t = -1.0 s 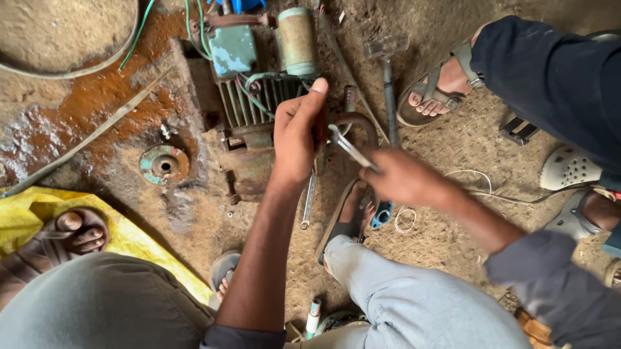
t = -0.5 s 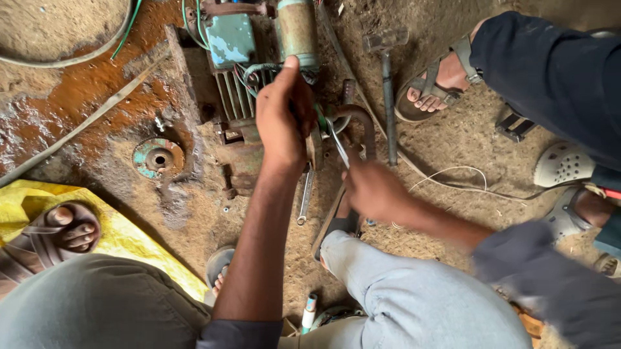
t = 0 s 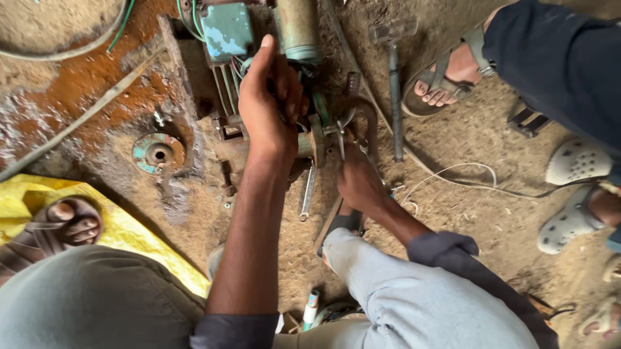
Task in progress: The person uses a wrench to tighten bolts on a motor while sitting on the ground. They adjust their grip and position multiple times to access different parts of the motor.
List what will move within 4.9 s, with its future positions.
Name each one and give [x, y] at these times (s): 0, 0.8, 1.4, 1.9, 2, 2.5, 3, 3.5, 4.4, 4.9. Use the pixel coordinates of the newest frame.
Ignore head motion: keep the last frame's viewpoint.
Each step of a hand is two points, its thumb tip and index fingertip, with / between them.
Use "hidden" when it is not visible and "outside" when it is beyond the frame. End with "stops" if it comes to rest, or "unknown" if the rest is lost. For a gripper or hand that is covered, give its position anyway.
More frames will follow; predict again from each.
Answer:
silver open-ended wrench: [342, 145] [350, 120] [334, 148] [345, 152] [348, 160] [351, 128] [341, 136] [330, 134] [348, 119] [332, 141]
left hand: [269, 40]/[276, 90] [304, 46]/[299, 95] [273, 45]/[285, 96] [262, 41]/[273, 86] [259, 45]/[271, 88] [267, 48]/[279, 98] [271, 49]/[283, 96] [258, 49]/[273, 93] [269, 43]/[280, 92] [266, 41]/[278, 90]
right hand: [339, 163]/[344, 152] [358, 139]/[370, 137] [334, 163]/[337, 142] [341, 176]/[345, 159] [347, 184]/[347, 170] [365, 146]/[366, 138] [354, 156]/[361, 156] [331, 147]/[338, 135] [359, 124]/[360, 123] [333, 167]/[340, 142]

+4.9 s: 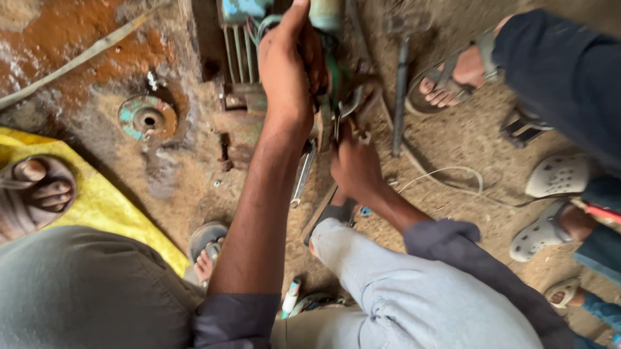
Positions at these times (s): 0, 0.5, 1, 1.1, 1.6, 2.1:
silver open-ended wrench: [338, 127] [356, 128] [373, 109] [371, 108] [347, 129] [343, 125]
left hand: [295, 4]/[300, 59] [295, 4]/[299, 57] [298, 5]/[300, 60] [296, 6]/[299, 61] [297, 7]/[298, 62] outside/[300, 59]
right hand: [336, 153]/[345, 129] [348, 152]/[356, 131] [390, 119]/[385, 108] [387, 113]/[382, 102] [351, 154]/[358, 144] [341, 146]/[345, 128]

